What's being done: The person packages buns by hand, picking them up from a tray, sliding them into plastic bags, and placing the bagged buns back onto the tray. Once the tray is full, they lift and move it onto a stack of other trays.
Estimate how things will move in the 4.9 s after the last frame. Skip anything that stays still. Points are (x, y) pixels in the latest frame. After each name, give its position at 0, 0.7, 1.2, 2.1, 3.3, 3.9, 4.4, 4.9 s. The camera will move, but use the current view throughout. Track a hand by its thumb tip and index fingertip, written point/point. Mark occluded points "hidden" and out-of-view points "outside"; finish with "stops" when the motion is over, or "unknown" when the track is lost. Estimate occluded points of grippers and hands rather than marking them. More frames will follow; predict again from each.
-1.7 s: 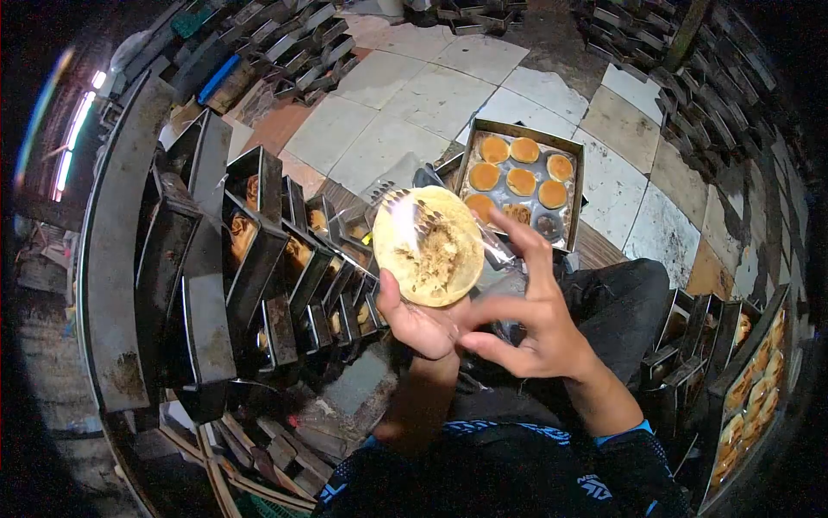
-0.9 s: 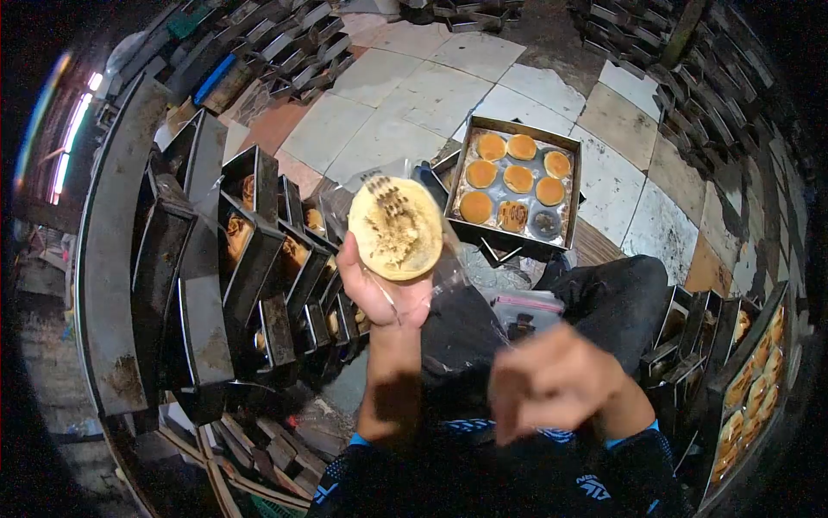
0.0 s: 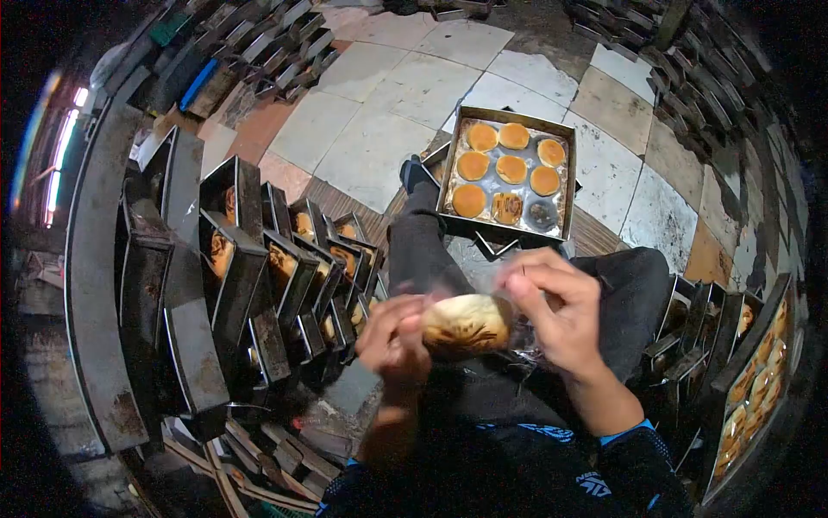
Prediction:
round golden bun: (466, 325) (435, 255) (422, 310) (539, 214) stops
round golden bun: (468, 199) (468, 199) (468, 199) (468, 199) (459, 203) (476, 255) (391, 245) (401, 255)
clear printed plastic bag: (466, 322) (435, 253) (422, 310) (539, 214) stops
clear printed plastic bag: hidden hidden hidden (525, 311) (474, 279) (421, 228) (397, 253) (402, 263)
left hand: (418, 309)/(419, 301) (377, 256)/(377, 260) (379, 302)/(375, 305) (519, 290)/(511, 293) (400, 224)/(402, 228) (404, 230)/(429, 206) (354, 279)/(397, 221) (352, 272)/(402, 233)
right hand: (509, 285)/(504, 276) (448, 202)/(455, 217) (449, 297)/(447, 273) (535, 297)/(537, 292) (460, 208)/(468, 191) (507, 295)/(499, 244) (482, 386)/(460, 362) (506, 361)/(503, 344)

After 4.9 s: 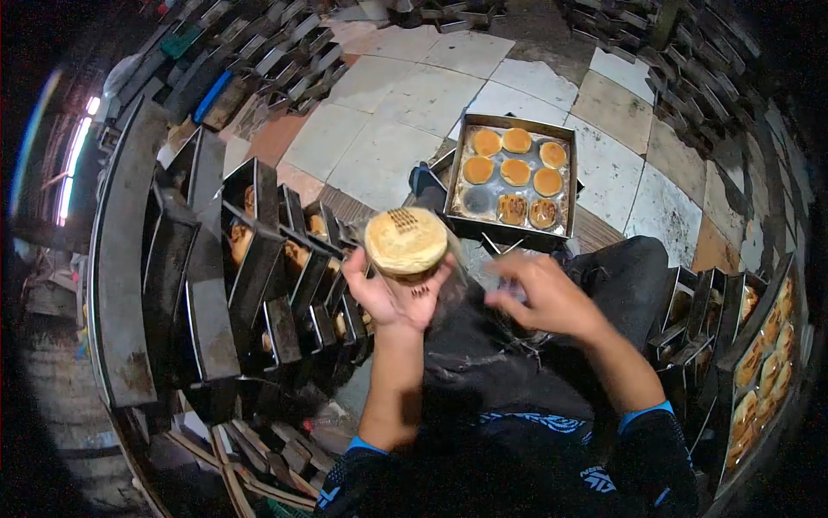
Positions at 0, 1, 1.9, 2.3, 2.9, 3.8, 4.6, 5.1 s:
round golden bun: (406, 242) (433, 255) (463, 232) (470, 201) stops
round golden bun: (547, 181) (547, 181) (547, 181) (547, 181) (547, 181) (537, 171) (409, 228) (383, 227)
clear printed plastic bag: (409, 255) (437, 257) (464, 233) (470, 201) stops
clear printed plastic bag: hidden hidden hidden (524, 288) (483, 222) (456, 209) (411, 239) (386, 239)
left hand: (359, 249)/(404, 216) (390, 244)/(392, 246) (369, 241)/(377, 242) (508, 284)/(511, 279) (435, 222)/(437, 221) (401, 201)/(407, 206) (367, 239)/(411, 206) (339, 239)/(380, 202)
right hand: (500, 326)/(497, 311) (433, 218)/(437, 220) (458, 200)/(469, 200) (519, 263)/(519, 266) (533, 198)/(529, 195) (547, 170)/(545, 171) (475, 347)/(454, 323) (535, 357)/(529, 346)

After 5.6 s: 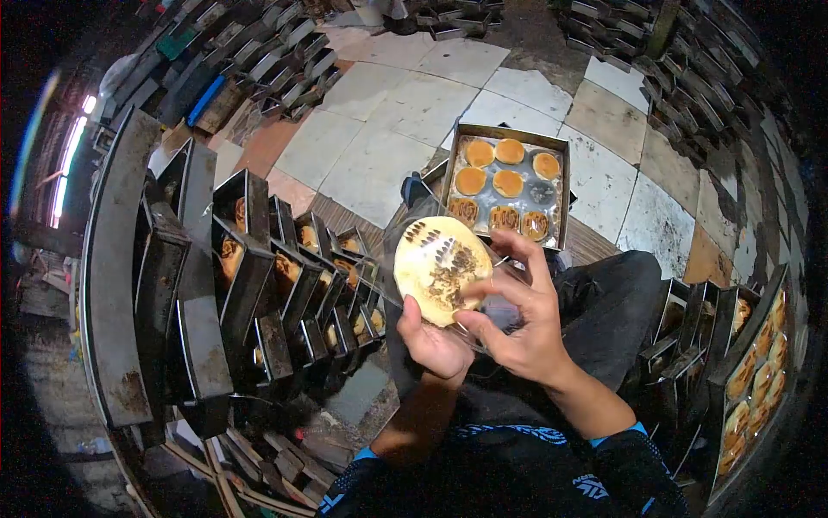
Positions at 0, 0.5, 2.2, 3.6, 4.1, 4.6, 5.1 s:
round golden bun: (441, 269) (427, 265) (409, 267) (432, 294) (422, 283) (545, 196) (545, 196)
clear printed plastic bag: (437, 272) (432, 272) (417, 271) (446, 306) (421, 297) (545, 196) (545, 196)
left hand: (397, 301)/(426, 248) (376, 291)/(407, 237) (354, 271)/(402, 237) (383, 308)/(384, 314) (367, 254)/(373, 254) (497, 269)/(492, 263) (515, 299)/(500, 294)
right hand: (470, 313)/(470, 286) (449, 317)/(454, 293) (529, 298)/(535, 267) (464, 273)/(470, 292) (432, 288)/(426, 245) (535, 242)/(538, 251) (562, 267)/(560, 262)

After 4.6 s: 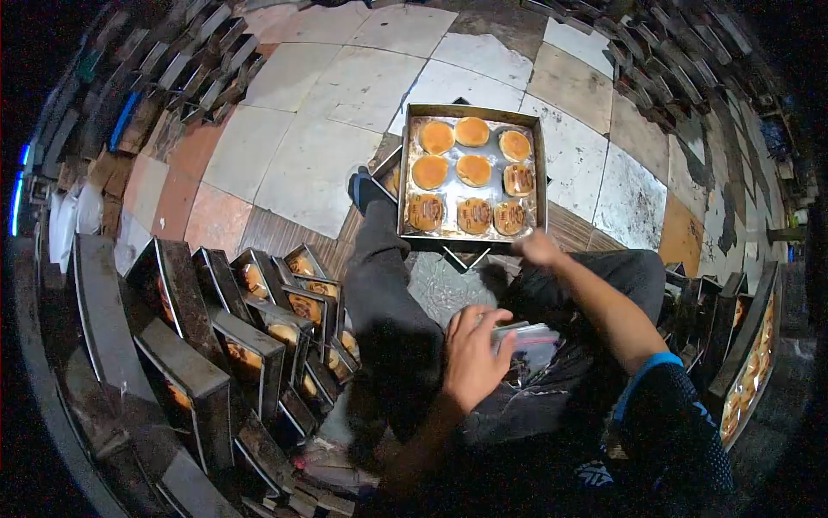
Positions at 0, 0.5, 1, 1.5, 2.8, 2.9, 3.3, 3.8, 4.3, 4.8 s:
round golden bun: (474, 170) (474, 170) (474, 170) (464, 171) (417, 351) (379, 355) (496, 399) (404, 353) (421, 354) (416, 334)
clear printed plastic bag: hidden (521, 325) (396, 287) (432, 287) (412, 347) (377, 345) (487, 383) (405, 348) (421, 353) (416, 333)
left hand: (507, 328)/(500, 321) (525, 350)/(506, 343) (346, 290)/(351, 294) (384, 296)/(376, 289) (404, 401)/(427, 344) (343, 407)/(382, 350) (448, 420)/(446, 374) (372, 394)/(359, 385) (370, 403)/(378, 409) (326, 367)/(330, 352)
right hand: (518, 245)/(522, 253) (583, 317)/(581, 311) (459, 199)/(457, 208) (456, 170)/(466, 166) outside/(508, 515) outside (530, 418)/(538, 406) (453, 355)/(457, 347) (464, 348)/(474, 365) (434, 363)/(419, 317)

